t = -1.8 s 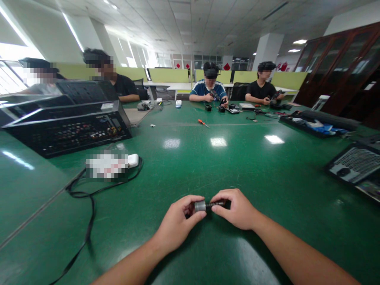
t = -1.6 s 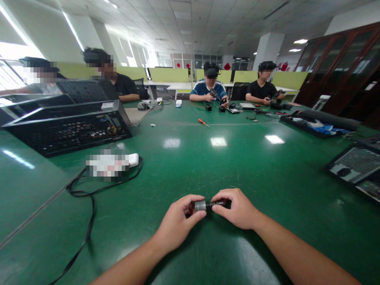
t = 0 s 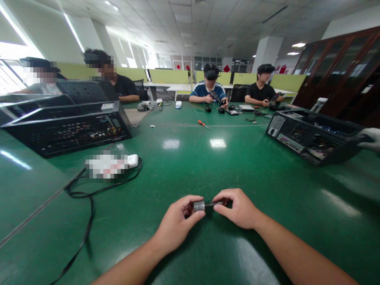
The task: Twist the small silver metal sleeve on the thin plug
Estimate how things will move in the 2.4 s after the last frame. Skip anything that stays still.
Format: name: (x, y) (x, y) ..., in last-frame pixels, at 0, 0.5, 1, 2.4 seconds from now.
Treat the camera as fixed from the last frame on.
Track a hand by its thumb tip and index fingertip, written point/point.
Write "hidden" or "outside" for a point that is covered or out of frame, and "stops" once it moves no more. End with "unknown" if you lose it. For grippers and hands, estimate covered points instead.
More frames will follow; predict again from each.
black coil spring: (219, 203) (220, 202) (221, 201) (226, 199)

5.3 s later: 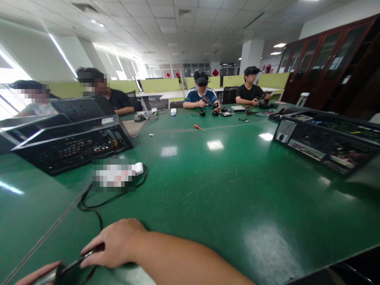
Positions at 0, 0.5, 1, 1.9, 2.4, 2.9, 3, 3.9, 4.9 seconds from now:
silver metal cylinder with thin shaft: (50, 276) hidden hidden (205, 194) (205, 194) (205, 194) stops
black coil spring: (92, 252) hidden hidden (216, 193) (218, 192) (218, 191) (218, 191) (220, 190) (223, 188)
right hand: (70, 276)/(80, 258) (56, 279)/(89, 225) (212, 176)/(201, 187) (215, 200)/(210, 195) (215, 196)/(212, 195) (216, 196)/(214, 194) (217, 195)/(214, 194) (218, 194)/(216, 194) (219, 192)/(216, 191)

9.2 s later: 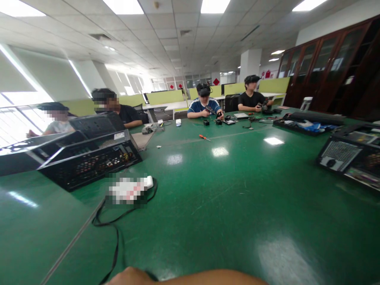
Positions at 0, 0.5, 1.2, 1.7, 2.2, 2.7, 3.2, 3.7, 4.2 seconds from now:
silver metal cylinder with thin shaft: hidden (204, 266) (220, 207) (221, 207) (222, 207) (221, 206) stops
black coil spring: hidden (219, 263) (232, 205) (234, 205) (235, 204) (235, 204) (235, 203) stops

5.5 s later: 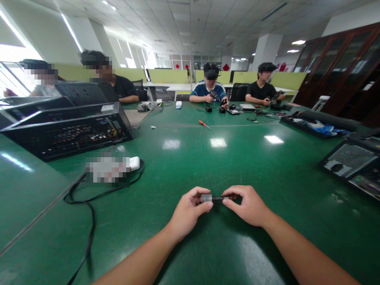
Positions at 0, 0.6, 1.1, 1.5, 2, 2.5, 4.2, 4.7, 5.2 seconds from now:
silver metal cylinder with thin shaft: (207, 198) (206, 197) (206, 197) (206, 197) (206, 197) (206, 197) hidden hidden (159, 276)
black coil spring: (230, 197) (231, 196) (232, 196) (232, 195) (235, 193) (240, 189) hidden hidden (176, 274)
right hand: (225, 201)/(222, 200) (226, 200)/(223, 199) (227, 199)/(224, 198) (227, 198)/(224, 197) (229, 198)/(226, 197) (235, 194)/(231, 193) outside unknown

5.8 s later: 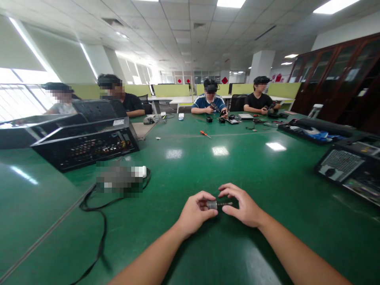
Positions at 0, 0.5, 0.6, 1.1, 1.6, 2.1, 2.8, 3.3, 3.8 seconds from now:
right hand: (224, 208)/(219, 198) (222, 206)/(218, 205) (221, 206)/(218, 204) (223, 207)/(220, 205) (223, 207)/(220, 206) (224, 207)/(221, 205) (226, 206)/(223, 205) stops

